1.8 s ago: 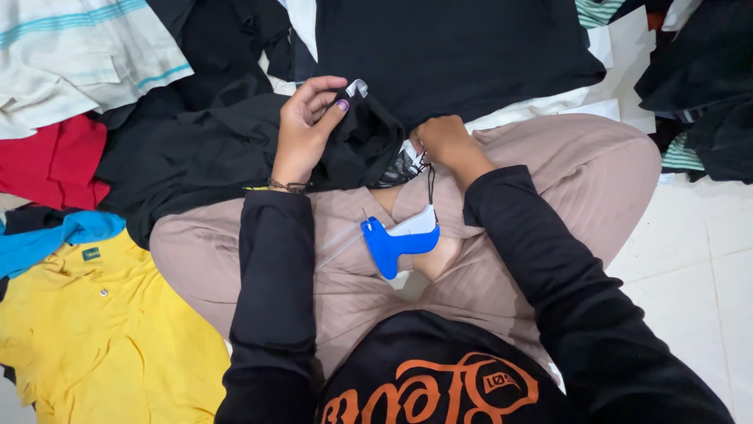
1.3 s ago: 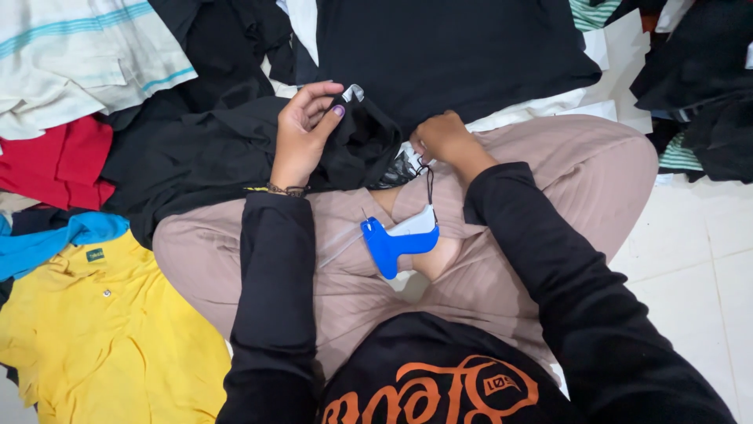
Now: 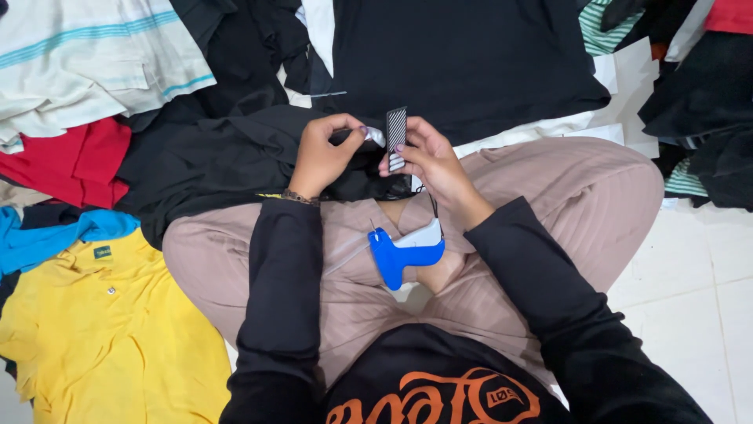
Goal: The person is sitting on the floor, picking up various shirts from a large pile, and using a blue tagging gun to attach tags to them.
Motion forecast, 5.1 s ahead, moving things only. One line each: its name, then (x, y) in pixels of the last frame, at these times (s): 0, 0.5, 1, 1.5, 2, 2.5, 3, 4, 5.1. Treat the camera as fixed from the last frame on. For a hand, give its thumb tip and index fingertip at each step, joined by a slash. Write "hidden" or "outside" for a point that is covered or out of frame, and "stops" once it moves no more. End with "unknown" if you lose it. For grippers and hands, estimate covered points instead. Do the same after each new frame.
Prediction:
blue tagging gun: (401, 253) (401, 253) (401, 253) (394, 229) (438, 158) (426, 159) (419, 163) (420, 165) (434, 152)
black-and-white striped hang tag: (397, 138) (389, 151) (370, 143) (371, 144) (380, 149) (378, 155) (379, 162) (381, 172) (370, 151)
left hand: (364, 133)/(367, 132) (365, 131)/(375, 126) (356, 127)/(357, 127) (352, 124)/(353, 117) (364, 128)/(366, 122) (370, 135)/(372, 128) (370, 142)/(372, 131) (369, 157)/(375, 144) (361, 148)/(355, 138)
right hand: (397, 147)/(392, 124) (391, 153)/(391, 150) (414, 251)/(404, 219) (416, 251)/(395, 213) (415, 159)/(408, 160) (407, 160)/(395, 164) (395, 171)/(387, 181) (393, 169)/(398, 180) (408, 155)/(408, 157)

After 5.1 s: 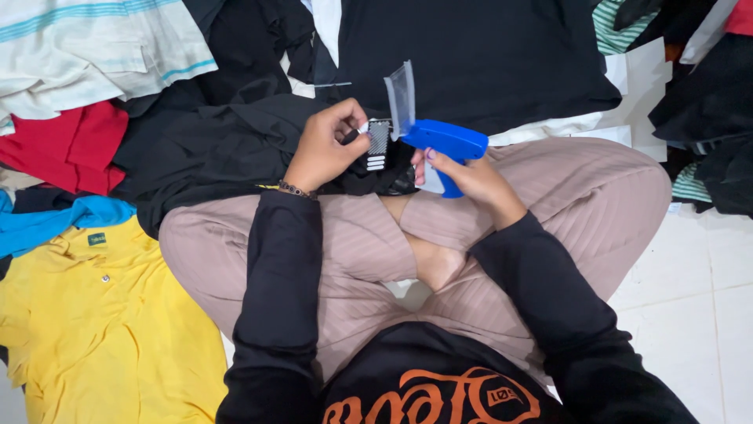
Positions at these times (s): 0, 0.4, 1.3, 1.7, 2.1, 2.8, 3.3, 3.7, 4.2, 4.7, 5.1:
blue tagging gun: (445, 147) (452, 146) (394, 251) (399, 261) (418, 261) stops
black T-shirt with gold crest: (235, 150) (237, 150) (242, 149) (239, 149) (246, 146) (383, 116) (503, 59) (455, 95) (402, 104) (446, 92) (433, 98)
black-and-white striped hang tag: (378, 144) (371, 143) (365, 102) (388, 103) (389, 156) (425, 104) outside (534, 43) (404, 74) (491, 74) (411, 76)
left hand: (369, 140)/(363, 130) (362, 136)/(361, 129) (338, 122)/(346, 84) (361, 139)/(370, 96) (344, 127)/(368, 137) (279, 100)/(302, 91) (343, 85)/(367, 66) outside (265, 8)/(273, 30) (298, 104)/(286, 66) (274, 41)/(265, 45)
right hand: (418, 149)/(416, 152) (437, 168)/(439, 154) (418, 267)/(392, 235) (417, 246)/(394, 215) (396, 165)/(377, 137) (553, 74)/(543, 56) outside (597, 105)/(585, 59) (467, 124)/(470, 67) outside outside

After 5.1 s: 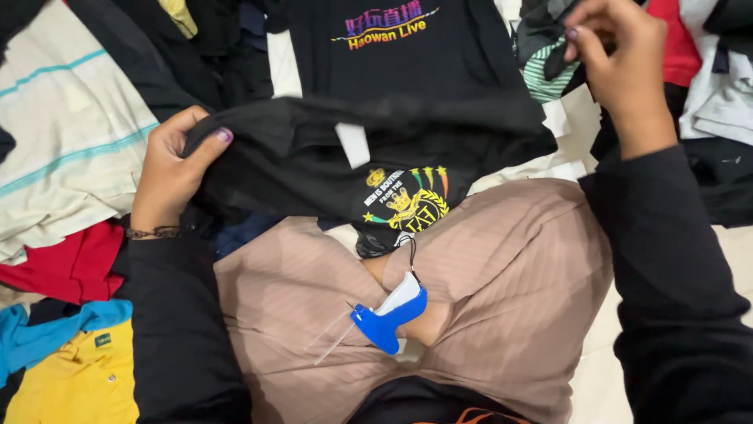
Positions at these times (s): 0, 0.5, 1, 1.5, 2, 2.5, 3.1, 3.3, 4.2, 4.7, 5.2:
black T-shirt with gold crest: (376, 159) (357, 165) (348, 160) (347, 169) (378, 149) (459, 110) (456, 160) (445, 116) (381, 86) (401, 82) (412, 79)
black-and-white striped hang tag: (353, 144) (345, 156) (345, 138) (331, 139) (382, 111) (421, 158) (454, 198) (441, 160) outside stops
left hand: (226, 137)/(219, 142) (204, 125)/(213, 138) (192, 149)/(203, 156) (207, 155)/(217, 165) (201, 175)/(192, 162) (310, 192)/(296, 168) (290, 136)/(279, 121) (266, 95)/(270, 78) (313, 116)/(318, 128) (302, 125)/(308, 130) (317, 138)/(315, 146)
right hand: (577, 34)/(573, 23) (431, 125)/(415, 104) (454, 82)/(434, 88) (406, 113)/(408, 89) (540, 29)/(546, 14) (606, 153)/(641, 144) outside outside (421, 134)/(427, 143) (473, 109)/(477, 131) (534, 108)/(547, 111)

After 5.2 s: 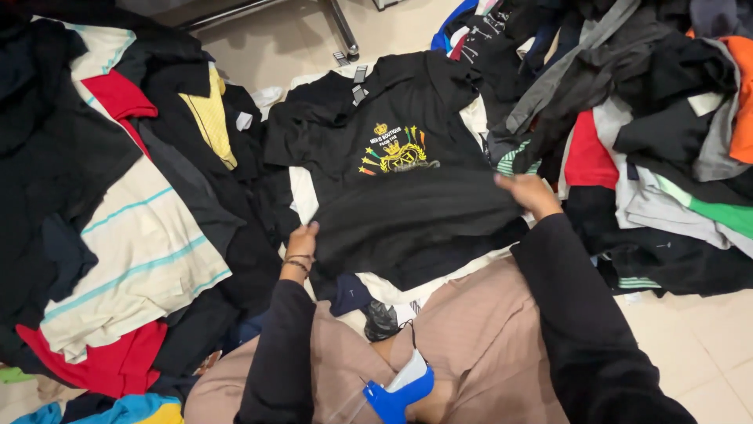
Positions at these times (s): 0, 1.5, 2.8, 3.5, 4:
dark navy shirt: (47, 165) (47, 165) (47, 165) (14, 207) (20, 248)
left hand: (318, 225)/(317, 231) (351, 216)/(345, 187) (218, 274)/(215, 260) (36, 292)/(17, 297) (171, 323)/(175, 316)
right hand: (494, 184)/(507, 184) (389, 204)/(390, 185) (327, 269)/(319, 260) (161, 302)/(148, 301) (142, 259)/(150, 265)

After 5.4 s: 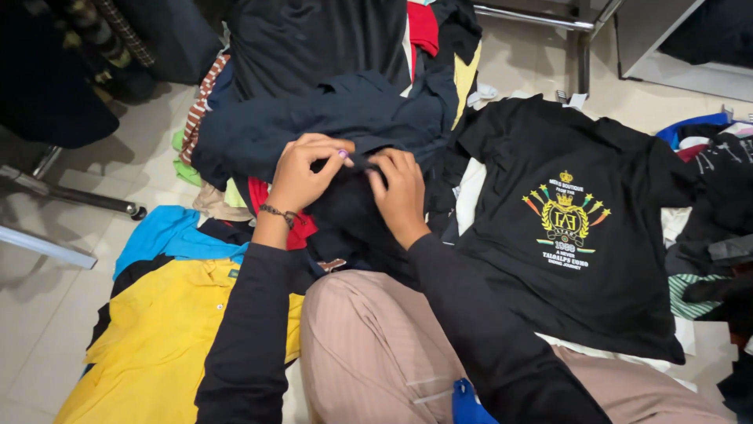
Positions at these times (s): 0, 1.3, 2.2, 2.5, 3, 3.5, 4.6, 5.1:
plain black shirt: (353, 212) (441, 265) (458, 248) (432, 245) (438, 251) (437, 251) stops
left hand: (345, 157)/(347, 161) (440, 250)/(446, 217) (439, 250)/(467, 237) (442, 240)/(451, 230) (434, 293)/(457, 254) (435, 293)/(461, 263) (450, 249)/(454, 252) (460, 256)/(465, 255)
right hand: (370, 173)/(371, 156) (518, 249)/(502, 233) (583, 252)/(578, 242) (525, 315)/(519, 310) (506, 311)/(500, 309) (499, 316)/(493, 308) (514, 314)/(514, 311) (488, 323)/(487, 312)

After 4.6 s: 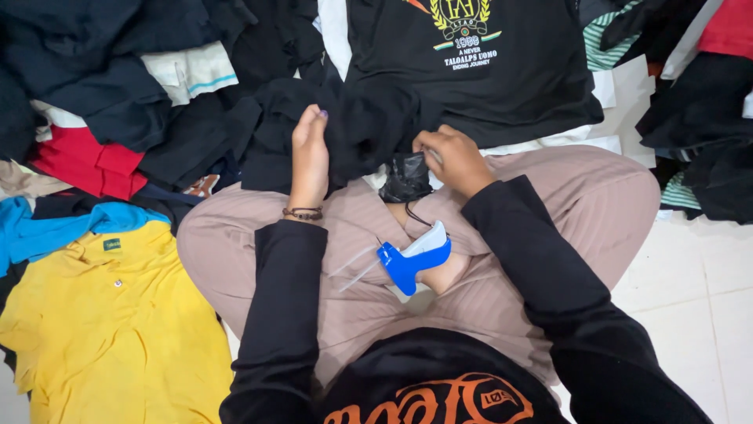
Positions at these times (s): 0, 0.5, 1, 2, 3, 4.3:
blue tagging gun: (412, 258) (412, 258) (412, 258) (412, 258) (412, 258) (402, 274)
black-and-white striped hang tag: hidden hidden hidden (428, 158) (401, 141) (360, 136)
left hand: (326, 117)/(332, 118) (341, 119)/(347, 117) (347, 122)/(354, 126) (361, 128)/(353, 110) (346, 143)/(355, 120) (342, 132)/(332, 107)
right hand: (424, 156)/(423, 153) (406, 177)/(401, 167) (402, 154)/(398, 155) (435, 160)/(425, 137) (415, 142)/(409, 121) (420, 283)/(396, 236)

